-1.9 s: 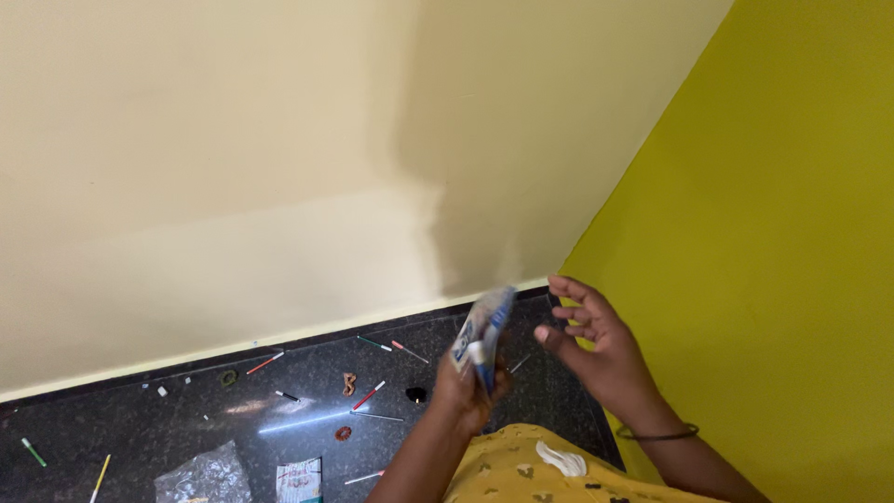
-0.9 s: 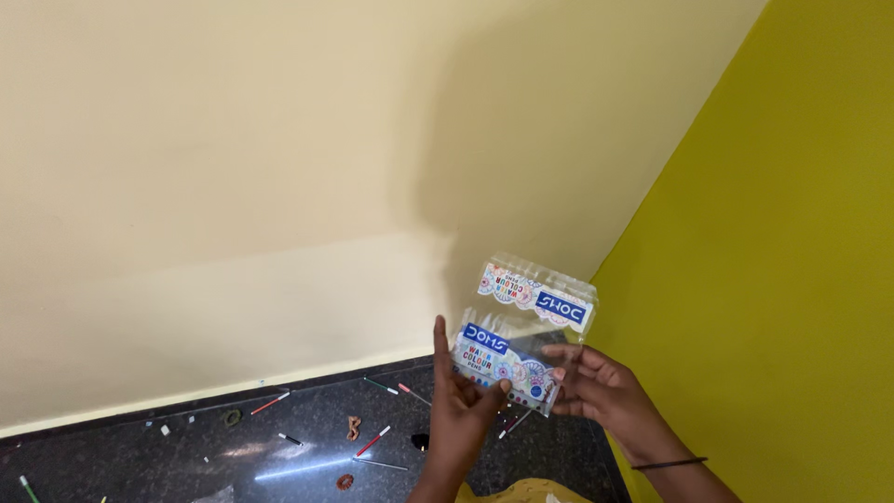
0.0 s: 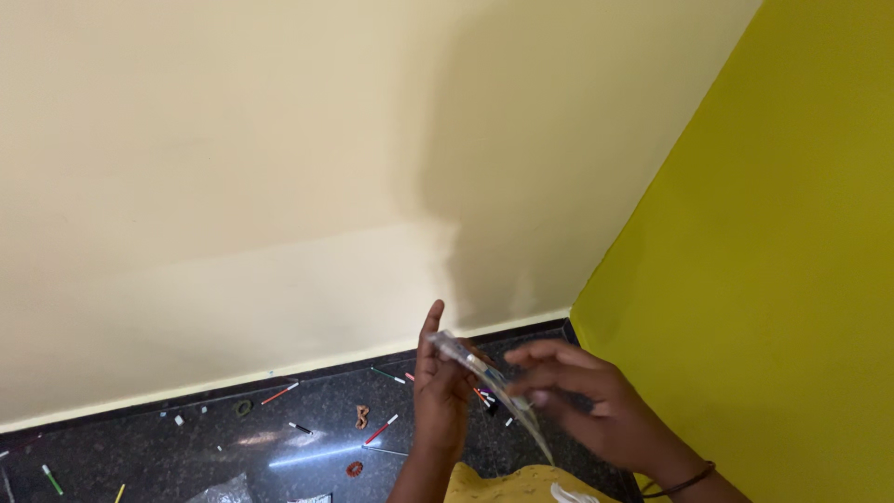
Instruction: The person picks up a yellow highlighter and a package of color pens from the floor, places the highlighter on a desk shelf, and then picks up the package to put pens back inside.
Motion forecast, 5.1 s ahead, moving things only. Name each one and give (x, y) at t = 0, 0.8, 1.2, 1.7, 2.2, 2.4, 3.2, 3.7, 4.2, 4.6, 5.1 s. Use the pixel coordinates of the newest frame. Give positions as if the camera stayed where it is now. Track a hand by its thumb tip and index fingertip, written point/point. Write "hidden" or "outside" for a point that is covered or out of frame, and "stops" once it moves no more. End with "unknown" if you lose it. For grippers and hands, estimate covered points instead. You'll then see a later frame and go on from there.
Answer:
clear DOMS colour pen pouch: (489, 387) (550, 380) (486, 325) (509, 332) (534, 343) (536, 342) (552, 355) (575, 365) (594, 365) (600, 365) (604, 366)
blue sketch pen with white cap: hidden hidden (625, 316) (577, 354) (540, 328) (541, 328) (649, 284) (607, 329) (598, 349) (586, 357) (577, 359)
left hand: (457, 346)/(437, 304) (492, 348)/(501, 346) (464, 340)/(473, 339) (490, 349)/(498, 341) (512, 360)/(514, 340) (514, 359)/(516, 339) (500, 376)/(515, 354) (516, 383)/(530, 357) (521, 384)/(529, 352) stops
right hand: (540, 403)/(517, 389) (547, 373)/(535, 361) (661, 310)/(659, 307) (602, 326)/(594, 317) (566, 304)/(561, 292) (565, 305)/(560, 292) (682, 273)/(684, 262) (648, 313)/(641, 305) (656, 326)/(636, 316) (654, 333)/(631, 316) (661, 341)/(641, 318)

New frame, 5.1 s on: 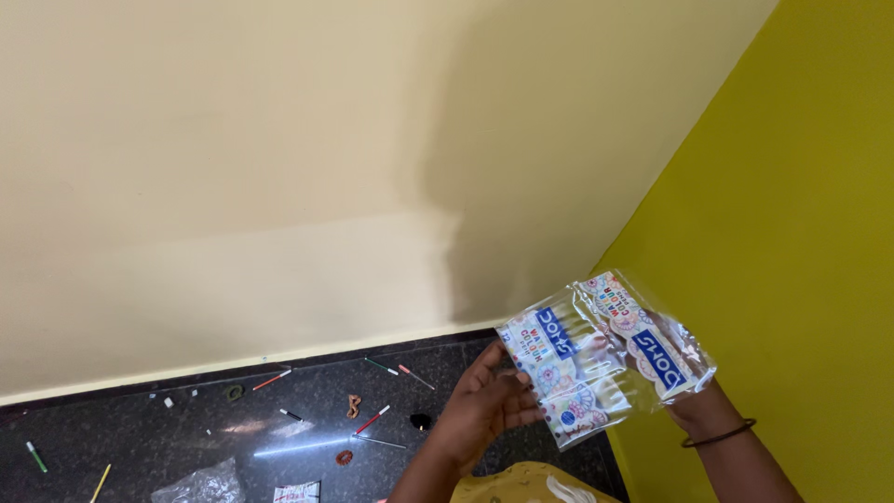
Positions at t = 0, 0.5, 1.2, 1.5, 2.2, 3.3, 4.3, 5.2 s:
clear DOMS colour pen pouch: (601, 361) (603, 360) (602, 364) (588, 368) (546, 350) (472, 362) (489, 427) (460, 434)
blue sketch pen with white cap: (573, 354) hidden hidden hidden (530, 337) hidden (476, 427) (457, 430)
left hand: (521, 376)/(527, 341) (526, 379)/(532, 344) (530, 364)/(543, 355) (530, 366)/(541, 366) (502, 350)/(512, 357) (442, 376)/(449, 376) (466, 444)/(471, 442) (452, 439)/(455, 443)
right hand: (657, 338)/(638, 316) (661, 335)/(636, 324) (644, 328)/(613, 319) (647, 319)/(611, 323) (615, 340)/(601, 321) (597, 378)/(584, 374) (533, 434)/(527, 427) (524, 463)/(516, 448)

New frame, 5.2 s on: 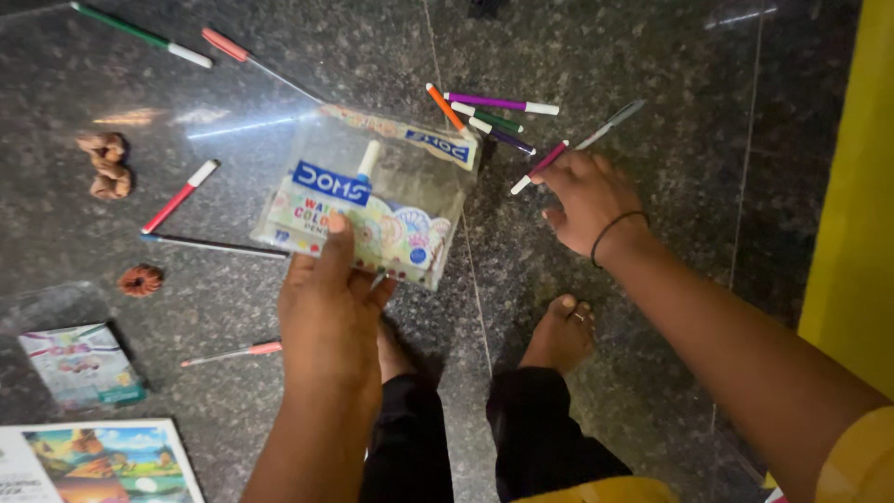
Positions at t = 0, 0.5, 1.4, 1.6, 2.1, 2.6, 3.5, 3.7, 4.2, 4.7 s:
clear DOMS colour pen pouch: (370, 196) (413, 196) (416, 200) (416, 200) (314, 191) (256, 240) (233, 187) (146, 209) outside hidden
blue sketch pen with white cap: (359, 186) (407, 185) (410, 192) (411, 190) (305, 188) (246, 241) (206, 182) (103, 193) outside hidden
magenta sketch pen with white cap: (539, 166) (533, 176) (509, 173) (518, 189) (535, 193) (556, 145) hidden hidden hidden hidden
clear ballpoint pen with grey cap: (610, 124) (610, 124) (610, 124) (601, 123) (632, 139) (681, 123) stops
left hand: (334, 221)/(354, 221) (392, 213)/(404, 210) (394, 215)/(404, 212) (396, 213)/(406, 210) (288, 220)/(298, 212) (235, 271)/(248, 267) (168, 249)/(216, 236) (45, 302)/(121, 264) unknown
right hand: (552, 213)/(539, 180) (564, 202)/(547, 177) (551, 191)/(536, 167) (547, 179)/(537, 172) (556, 192)/(549, 188) (540, 187)/(532, 161) (650, 170)/(642, 46) (844, 168)/outside unknown

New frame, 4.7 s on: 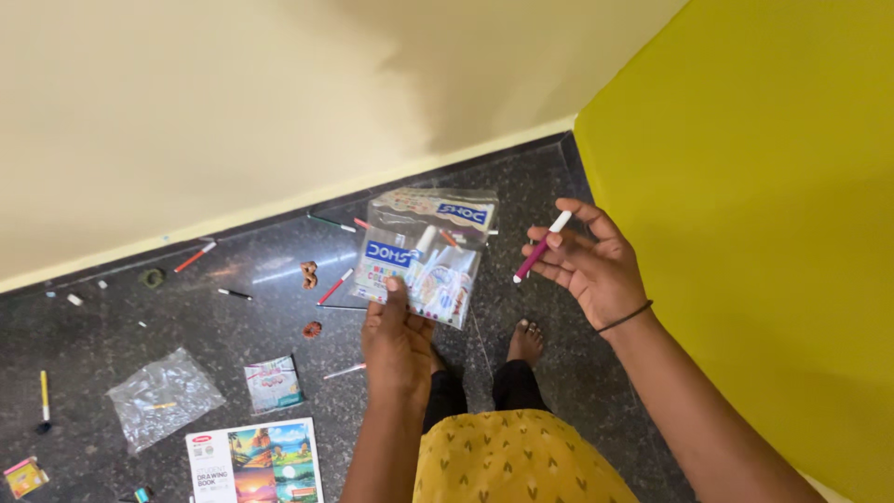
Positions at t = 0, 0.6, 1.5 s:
clear DOMS colour pen pouch: (425, 256) (466, 238) (427, 225)
blue sketch pen with white cap: (415, 256) (446, 227) (403, 197)
magenta sketch pen with white cap: (542, 246) (630, 204) (724, 229)
left hand: (389, 280)/(402, 272) (404, 265)/(421, 249) (341, 250)/(371, 240)
right hand: (557, 243)/(561, 208) (661, 207)/(672, 147) (853, 214)/(839, 91)

